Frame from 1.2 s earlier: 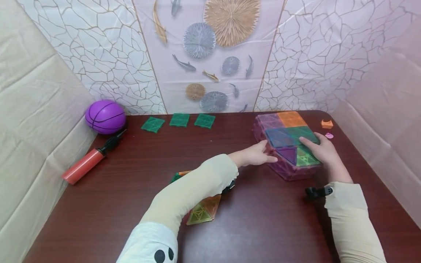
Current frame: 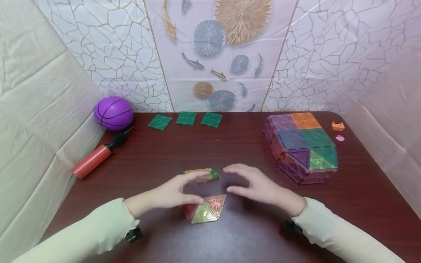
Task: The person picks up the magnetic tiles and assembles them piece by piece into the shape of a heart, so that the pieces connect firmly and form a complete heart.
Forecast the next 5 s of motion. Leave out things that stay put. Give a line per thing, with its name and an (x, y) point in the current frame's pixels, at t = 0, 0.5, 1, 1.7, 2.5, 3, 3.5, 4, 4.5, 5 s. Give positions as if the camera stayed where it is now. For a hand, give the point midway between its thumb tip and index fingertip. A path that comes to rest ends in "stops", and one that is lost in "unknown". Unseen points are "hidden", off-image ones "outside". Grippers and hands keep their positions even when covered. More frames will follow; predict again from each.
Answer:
red, yellow and orange trapezoid tile panel: (204, 210) (203, 210) (204, 211) (199, 194) stops
green square magnetic tile: (212, 119) (212, 119) (212, 119) (212, 119) (212, 119) (212, 124) (230, 148) (231, 154) (233, 157) (227, 179)
left hand: (213, 186) (200, 211) (201, 212) (199, 197) stops
right hand: (230, 179) (218, 213) (216, 211) (213, 193) (218, 130) (220, 137) (239, 162) (235, 158) (235, 157) (230, 177)

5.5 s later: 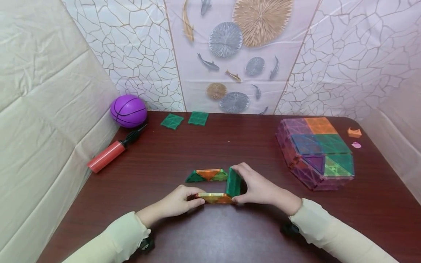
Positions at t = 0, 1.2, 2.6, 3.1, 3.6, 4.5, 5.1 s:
red, yellow and orange trapezoid tile panel: (210, 198) (253, 193) stops
green and orange trapezoid tile panel: (208, 175) (210, 174) (261, 162) stops
green square magnetic tile: (233, 183) (232, 184) (272, 179) stops
green square magnetic tile: (198, 118) (198, 118) (198, 118) (200, 118) (208, 139) (222, 139) (255, 169)
left hand: (211, 198) (208, 176) (219, 130) (213, 128) (213, 143) (227, 140) (259, 168)
right hand: (235, 182) (233, 182) (273, 179) stops

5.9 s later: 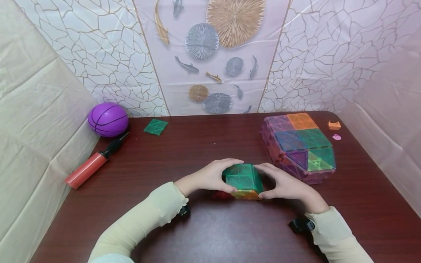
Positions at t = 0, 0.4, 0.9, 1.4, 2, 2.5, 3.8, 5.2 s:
red, yellow and orange trapezoid tile panel: (241, 194) (241, 194) (241, 194) (241, 194) (241, 194) (241, 194) (238, 196) (231, 185)
green and orange trapezoid tile panel: (233, 166) (233, 166) (233, 166) (233, 166) (233, 166) (233, 166) hidden (233, 157)
green square magnetic tile: (258, 180) (258, 180) (258, 181) (258, 181) (258, 181) (258, 181) (258, 180) (250, 171)
green square magnetic tile: (239, 177) (239, 177) (239, 177) (239, 177) (239, 177) (239, 177) (239, 177) (231, 170)
green square magnetic tile: (156, 127) (156, 127) (156, 127) (156, 127) (182, 148) (183, 149) (217, 179) (211, 171)
left hand: (244, 175) (242, 174) (192, 134) (170, 135) (185, 152) (191, 145) (225, 175) (221, 170)

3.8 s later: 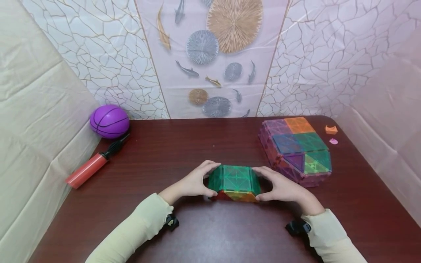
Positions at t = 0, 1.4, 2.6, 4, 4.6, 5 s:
red, yellow and orange trapezoid tile panel: (236, 197) (229, 187) hidden hidden hidden hidden
green and orange trapezoid tile panel: hidden (230, 157) (223, 166) (248, 148) (255, 141) (258, 138)
green square magnetic tile: (255, 182) (248, 172) (240, 179) (255, 168) (260, 161) (262, 158)
green square magnetic tile: (237, 178) (229, 172) (223, 185) (240, 162) (246, 155) (248, 152)
green square magnetic tile: (216, 180) (210, 171) (204, 178) hidden hidden hidden
left hand: (223, 177) (220, 171) (210, 166) (241, 144) (248, 136) (250, 133)
right hand: (256, 181) (248, 172) (243, 168) (264, 160) (268, 155) (270, 155)

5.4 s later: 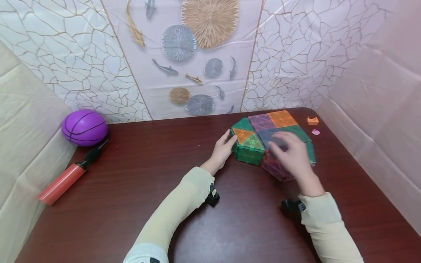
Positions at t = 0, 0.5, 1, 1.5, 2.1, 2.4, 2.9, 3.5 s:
large multicolored magnetic tile box: (282, 141) (281, 142) (264, 145) (234, 151) (231, 152) (230, 152) (225, 154) (204, 158)
green and orange trapezoid tile panel: (245, 134) (245, 135) (229, 132) (206, 127) (204, 127) (203, 127) (203, 125) (214, 125)
green square magnetic tile: (249, 156) (250, 156) (233, 154) (201, 148) (197, 146) (196, 146) (193, 139) hidden
green square magnetic tile: (235, 148) (234, 145) (221, 143) hidden hidden hidden hidden hidden
left hand: (237, 132) (240, 138) (224, 136) (199, 128) (199, 155) (214, 178) (204, 173) (176, 149)
right hand: (275, 140) (305, 134) (285, 138) (252, 155) (268, 126) (261, 128) (257, 136) (238, 169)

